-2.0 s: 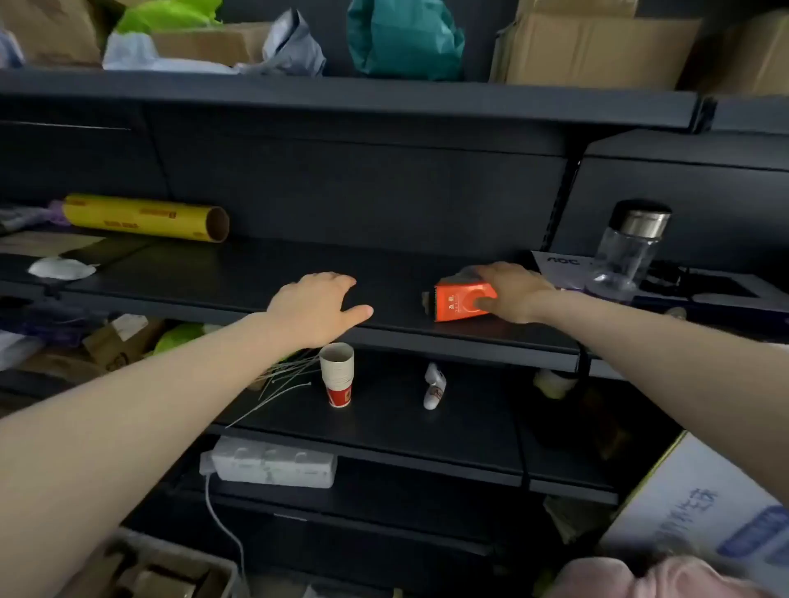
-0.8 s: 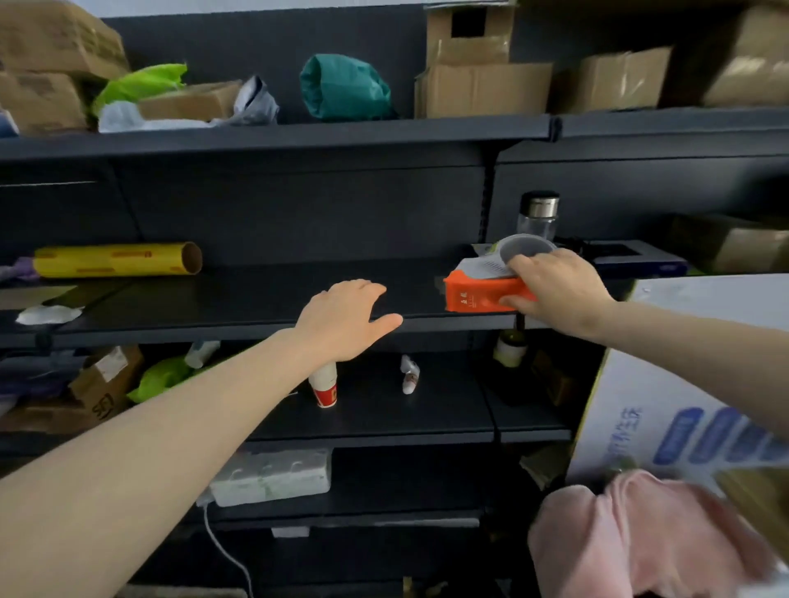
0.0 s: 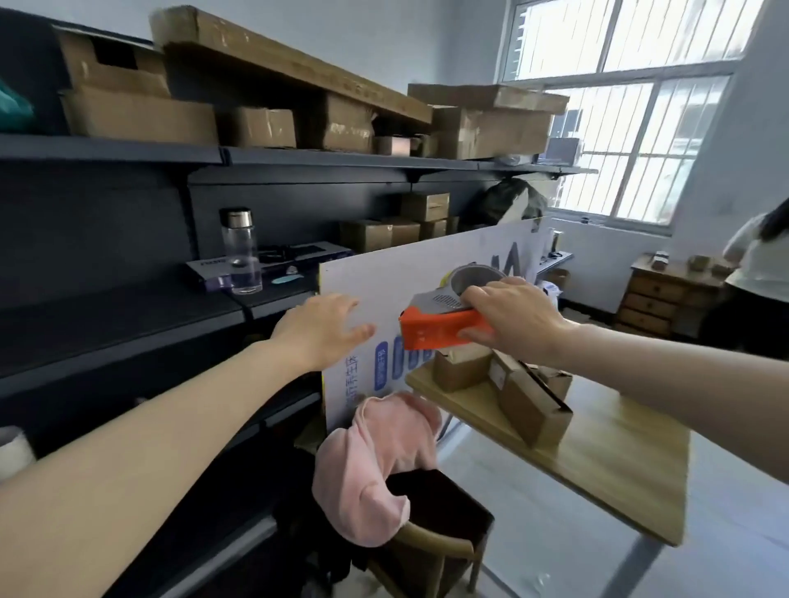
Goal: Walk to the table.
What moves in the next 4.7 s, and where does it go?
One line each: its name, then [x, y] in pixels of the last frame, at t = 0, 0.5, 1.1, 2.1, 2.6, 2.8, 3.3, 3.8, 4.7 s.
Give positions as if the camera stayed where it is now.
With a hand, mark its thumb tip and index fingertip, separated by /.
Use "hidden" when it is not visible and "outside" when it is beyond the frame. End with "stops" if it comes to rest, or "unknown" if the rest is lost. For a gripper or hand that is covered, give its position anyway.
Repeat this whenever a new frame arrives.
orange tape dispenser: [446, 318] [652, 339] outside outside outside outside outside outside [759, 252]
left hand: [377, 322]/[358, 294] [569, 333]/[544, 299] outside outside outside outside outside [787, 285]/[765, 277] [723, 255]/[704, 247]
right hand: [452, 330]/[468, 307] [664, 353]/[680, 329] outside outside outside outside outside outside [767, 258]/[769, 252]

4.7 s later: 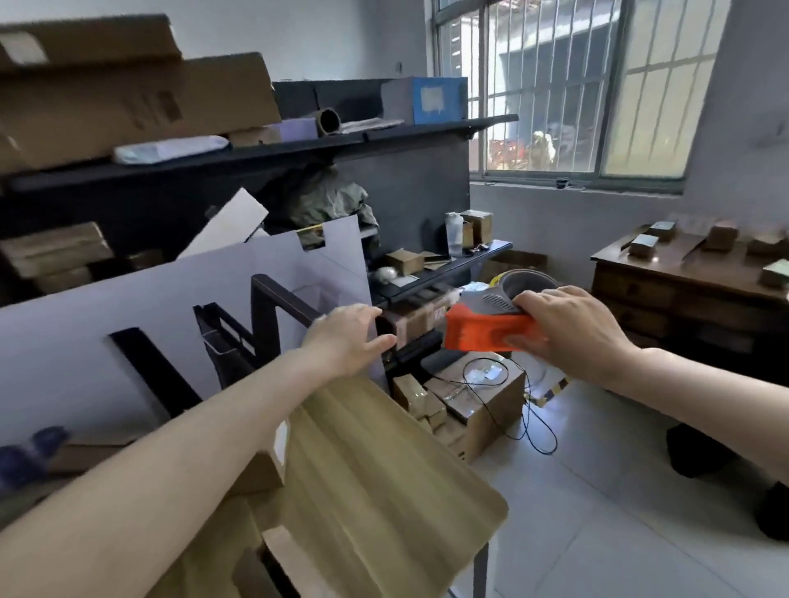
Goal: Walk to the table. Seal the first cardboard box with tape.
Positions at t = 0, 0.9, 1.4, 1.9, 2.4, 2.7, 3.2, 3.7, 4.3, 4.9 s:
orange tape dispenser: [492, 321] [334, 391] [295, 419] [287, 446] [274, 463] [248, 471] [192, 477] [260, 477] [263, 513] [269, 515]
small plain cardboard box: [281, 570] [281, 570] outside [304, 592] [254, 575] stops
left hand: [395, 333]/[382, 306] [246, 458]/[218, 442] [279, 522]/[282, 498] [270, 541]/[267, 545] [202, 495]/[202, 491] [197, 476]/[195, 464] [147, 498]/[146, 494] [103, 590]/[104, 582] outside outside
right hand: [502, 339]/[524, 318] [348, 398]/[360, 380] [304, 429]/[319, 414] [296, 455]/[309, 439] [283, 472]/[296, 457] [257, 480]/[271, 464] [192, 474]/[213, 472] [253, 476]/[276, 468] [243, 521]/[268, 500] [254, 515]/[277, 500]

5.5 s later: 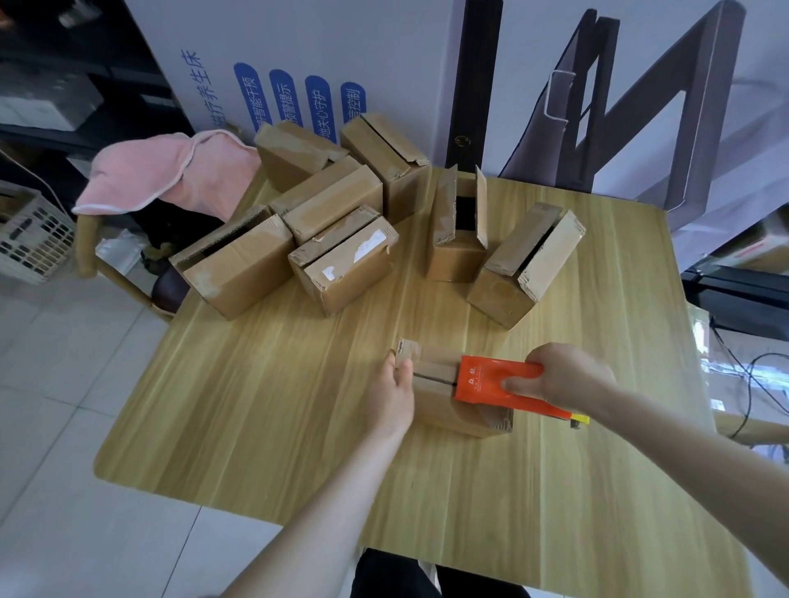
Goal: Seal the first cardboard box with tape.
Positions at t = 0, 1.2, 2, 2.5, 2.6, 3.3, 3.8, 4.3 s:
orange tape dispenser: [512, 386] [615, 420] [556, 405] [554, 401] [556, 390] [558, 376] [563, 390] [577, 369]
small plain cardboard box: [449, 392] [462, 391] [469, 392] [460, 383] [439, 389] [434, 415] stops
left hand: [402, 359]/[391, 352] [444, 347]/[439, 358] [474, 362]/[459, 357] [468, 375]/[432, 350] [442, 375]/[404, 360] [499, 317]/[517, 319] [499, 318]/[512, 335] [481, 300]/[492, 301]
right hand: [500, 374]/[526, 377] [616, 415]/[631, 423] [553, 389]/[562, 393] [554, 395]/[579, 417] [562, 386]/[574, 405] [571, 385]/[582, 386] [578, 396]/[585, 404] [590, 373]/[596, 385]

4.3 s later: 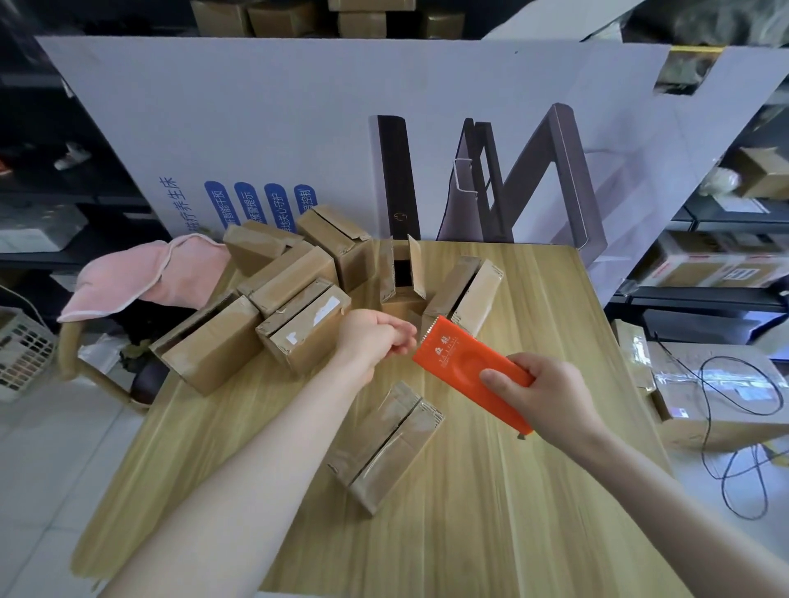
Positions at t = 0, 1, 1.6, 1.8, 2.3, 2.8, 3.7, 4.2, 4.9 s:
orange tape dispenser: [473, 374] [495, 444] [465, 411] [454, 404] [471, 399] [459, 385] [468, 389] [473, 390] [464, 400]
small plain cardboard box: [386, 446] [386, 446] [395, 446] [397, 446] [407, 438] [434, 423] [434, 427] [435, 427] [393, 455]
left hand: [405, 336]/[411, 334] [390, 378]/[392, 388] [397, 398]/[381, 389] [399, 398]/[385, 392] [386, 394]/[368, 394] [389, 406]/[366, 403] [392, 384]/[402, 391] [387, 372]/[402, 390] [378, 432]/[367, 416]
right hand: [482, 374]/[490, 384] [491, 431]/[516, 452] [465, 400]/[489, 414] [456, 394]/[468, 406] [468, 389]/[493, 409] [463, 376]/[477, 401] [475, 380]/[482, 401] [483, 383]/[487, 407] [474, 395]/[476, 410]

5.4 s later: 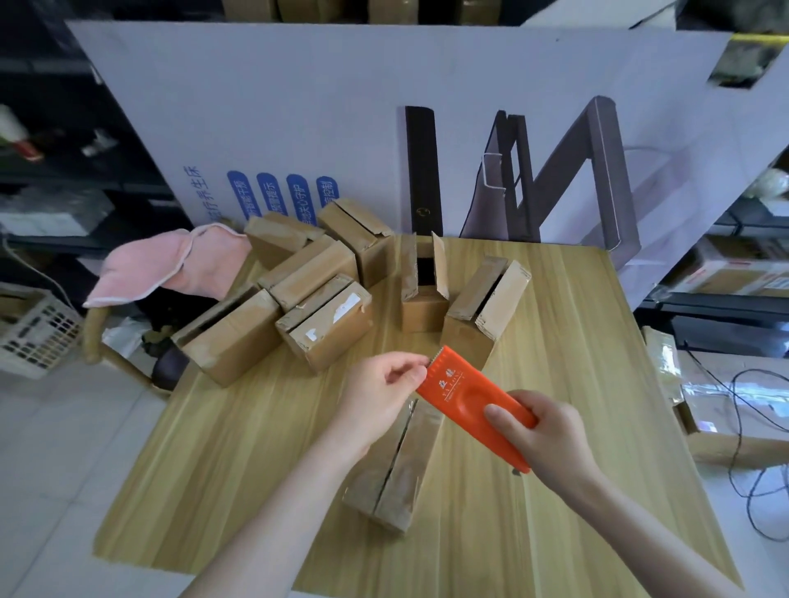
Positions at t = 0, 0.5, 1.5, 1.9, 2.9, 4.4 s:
orange tape dispenser: [476, 407] [466, 390] [515, 425] [486, 425] [472, 411] [470, 400]
small plain cardboard box: [394, 461] [394, 461] [394, 461] [394, 461] [409, 463] [435, 442]
left hand: [421, 365]/[433, 357] [422, 349]/[423, 346] [374, 390]/[371, 378] [377, 410]/[385, 398] [395, 402]/[395, 413] [383, 398]/[369, 376]
right hand: [486, 408]/[492, 413] [476, 390]/[480, 395] [510, 415]/[534, 426] [483, 417]/[509, 427] [472, 400]/[470, 409] [479, 386]/[486, 420]

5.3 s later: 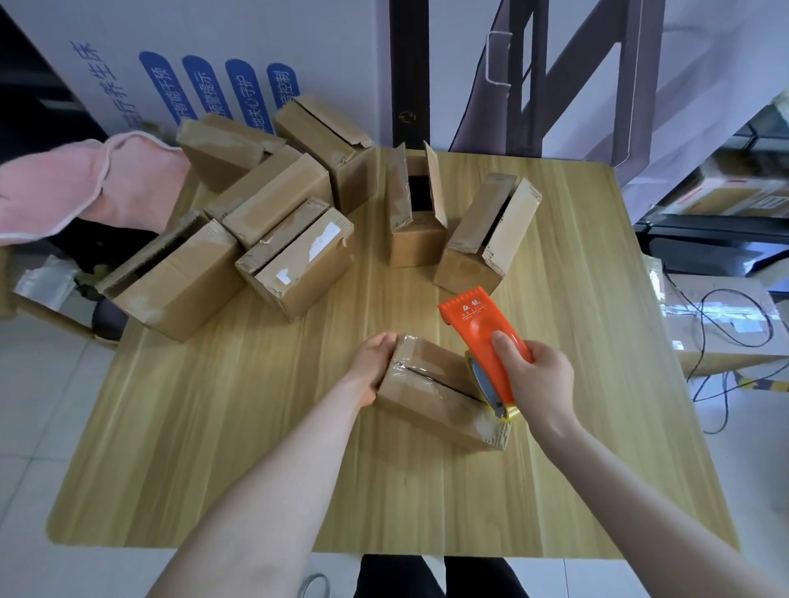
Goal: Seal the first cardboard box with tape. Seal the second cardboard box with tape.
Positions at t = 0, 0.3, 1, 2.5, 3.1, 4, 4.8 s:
orange tape dispenser: [486, 348] [483, 348] [631, 355] [671, 248] [639, 273] [526, 343] [474, 324]
small plain cardboard box: [441, 393] [442, 397] [520, 396] [558, 183] stops
cardboard box with white side label: [488, 234] [488, 234] [488, 234] [488, 234] [501, 311] [440, 409] [440, 409]
left hand: [396, 331]/[409, 340] [413, 333]/[422, 334] [488, 443]/[519, 387] [572, 177]/[555, 128] [528, 308]/[510, 264] [439, 268]/[442, 281] [404, 276]/[403, 274]
right hand: [500, 333]/[509, 370] [498, 333]/[503, 368] [655, 354]/[639, 395] [681, 248]/[671, 258] [654, 271]/[650, 296] [556, 341]/[536, 349] [483, 317]/[498, 333]

